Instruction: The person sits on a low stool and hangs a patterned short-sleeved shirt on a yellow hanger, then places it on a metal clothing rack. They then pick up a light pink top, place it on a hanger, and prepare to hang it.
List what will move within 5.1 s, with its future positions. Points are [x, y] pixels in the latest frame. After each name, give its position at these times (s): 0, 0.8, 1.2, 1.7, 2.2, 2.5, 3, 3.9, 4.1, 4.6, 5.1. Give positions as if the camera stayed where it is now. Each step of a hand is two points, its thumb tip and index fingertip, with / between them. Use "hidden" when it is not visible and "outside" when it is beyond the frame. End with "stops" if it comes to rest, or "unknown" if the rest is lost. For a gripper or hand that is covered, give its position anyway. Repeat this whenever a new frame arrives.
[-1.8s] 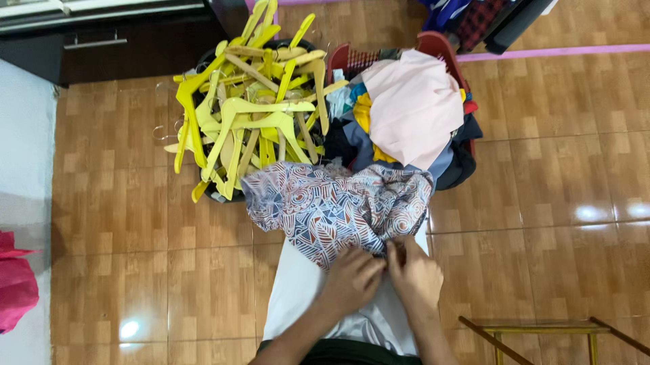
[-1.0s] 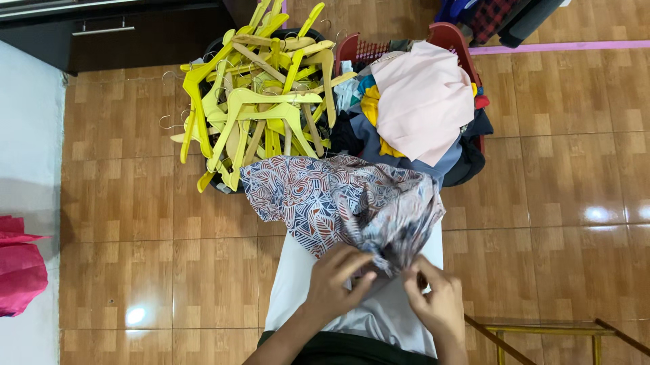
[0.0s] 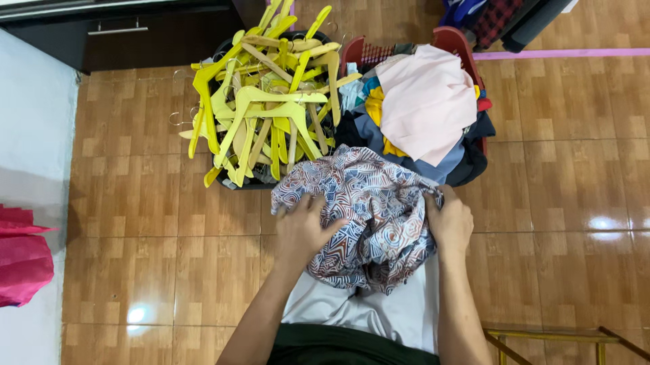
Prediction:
patterned short-sleeved shirt: [361, 215] [369, 203] [423, 162] [376, 197] [409, 201] [440, 274] [384, 222] [384, 206] [383, 208] stops
left hand: [349, 222]/[321, 198] [328, 155]/[327, 150] [317, 121]/[322, 123] [384, 214]/[398, 211] [314, 204]/[314, 184] [292, 230]/[287, 210] [341, 179]/[335, 167] [354, 233]/[352, 230] [356, 236]/[354, 233] [337, 217]/[336, 217] [372, 252]/[368, 241]
right hand: [426, 194]/[437, 190] [489, 223]/[502, 219] [576, 231]/[584, 203] [388, 219]/[394, 220] [549, 225]/[551, 254] [616, 281]/[604, 291] [446, 217]/[446, 216] [360, 240]/[366, 235] [363, 239]/[365, 236] [385, 231]/[385, 233] [423, 230]/[420, 227]

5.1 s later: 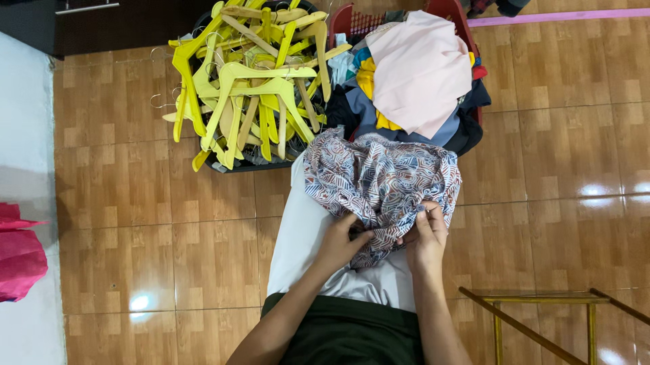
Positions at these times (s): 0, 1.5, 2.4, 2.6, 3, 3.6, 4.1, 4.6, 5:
patterned short-sleeved shirt: [382, 191] [380, 201] [385, 199] [386, 195] [401, 187] [401, 187] [401, 187] [401, 187] [382, 212]
yellow hanger: [281, 87] [281, 87] [281, 87] [281, 87] [281, 87] [274, 83] [269, 76] [278, 61] [328, 22]
left hand: [370, 234]/[365, 223] [319, 219]/[320, 211] [308, 181]/[305, 178] [294, 160]/[291, 157] [284, 128]/[283, 125] [290, 131]/[295, 126] [290, 125]/[296, 120] [311, 118]/[315, 109] [365, 143]/[356, 129]
right hand: [422, 210]/[418, 206] [411, 263]/[403, 241] [342, 182]/[342, 179] [322, 155]/[322, 149] [284, 109]/[287, 105] [291, 127]/[298, 117] [297, 121]/[301, 112] [316, 102]/[318, 99] [367, 86]/[368, 83]

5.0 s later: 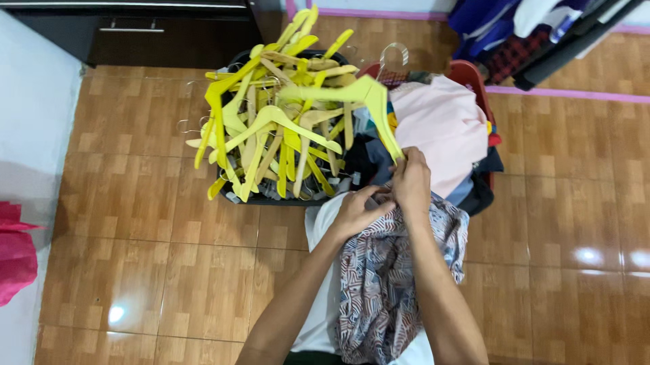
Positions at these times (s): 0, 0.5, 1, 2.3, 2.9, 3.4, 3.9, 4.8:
patterned short-sleeved shirt: [391, 269] [382, 250] [377, 241] [393, 245] [401, 223] [388, 236] [388, 233] [375, 259]
yellow hanger: [368, 92] [492, 96] [475, 195] [455, 195] [427, 173] [402, 176] [382, 181] [372, 210]
left hand: [391, 208]/[382, 191] [349, 186]/[344, 176] [296, 156]/[307, 155] [356, 206]/[354, 178] [439, 286]/[460, 244] [287, 205]/[270, 191] [286, 204]/[278, 218] [364, 227]/[346, 204]
right hand: [400, 156]/[401, 154] [474, 198]/[470, 196] [476, 267]/[467, 276] [479, 276]/[473, 284] [442, 261]/[431, 271] [435, 259]/[430, 274] [425, 262]/[425, 265] [500, 256]/[500, 258]

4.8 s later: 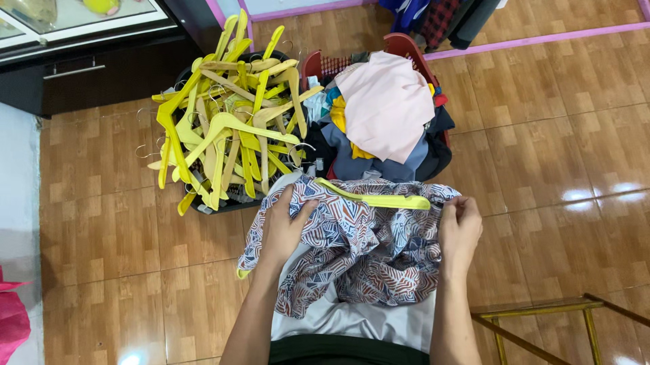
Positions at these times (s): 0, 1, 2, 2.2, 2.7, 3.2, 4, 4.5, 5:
patterned short-sleeved shirt: [355, 243] [351, 220] [358, 213] [359, 208] [351, 221] [357, 271] [349, 193] [345, 158] [357, 131]
yellow hanger: [330, 191] [330, 191] [393, 178] [395, 171] [385, 201] [385, 240] [376, 147] [382, 103] [369, 89]
left hand: [315, 203]/[297, 187] [317, 212]/[312, 188] [307, 213]/[297, 187] [304, 202]/[297, 192] [294, 238]/[287, 223] [288, 276]/[285, 257] [315, 210]/[311, 210] [358, 212]/[348, 204] [374, 182]/[372, 165]
right hand: [450, 204]/[453, 207] [362, 240]/[364, 238] [427, 215]/[434, 212] [427, 210]/[436, 212] [412, 252]/[428, 238] [420, 296]/[432, 276] [397, 173]/[403, 171] [407, 128]/[413, 130] [392, 116]/[400, 101]

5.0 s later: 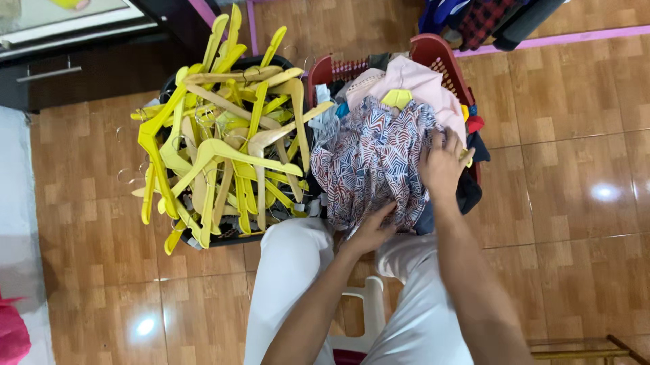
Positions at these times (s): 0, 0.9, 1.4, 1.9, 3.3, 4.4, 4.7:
patterned short-sleeved shirt: [378, 162] [382, 158] [385, 164] [383, 168] [387, 186] stops
left hand: [394, 226]/[394, 203] [365, 227]/[339, 209] [346, 218]/[342, 218] [350, 225]/[346, 221] [366, 237]/[377, 232] [397, 261]/[397, 243] [397, 267]/[390, 256]
right hand: [424, 148]/[436, 130] [391, 213]/[395, 215] [395, 219]/[389, 211] [392, 231]/[393, 224] [437, 240]/[432, 238] [433, 235]/[431, 231] [444, 231]/[443, 230]

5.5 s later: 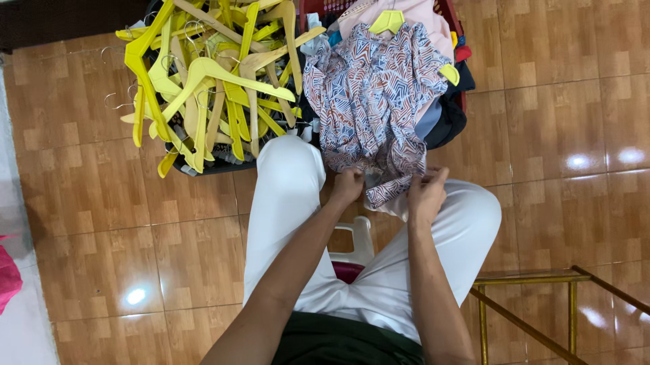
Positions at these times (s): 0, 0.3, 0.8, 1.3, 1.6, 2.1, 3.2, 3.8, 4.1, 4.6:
left hand: [364, 176]/[364, 173] [370, 165]/[366, 160] [365, 148]/[362, 150] [367, 167]/[362, 165] [368, 174]/[364, 170] [363, 173]/[361, 172] [357, 175]/[359, 174] stops
right hand: [418, 172]/[430, 170] [431, 174]/[434, 170] [446, 170]/[447, 170] [399, 181]/[398, 177] [379, 179]/[379, 173] [370, 176]/[374, 172] [367, 178]/[369, 172] [364, 180]/[366, 174] [365, 179]/[368, 175] [366, 181]/[372, 180]

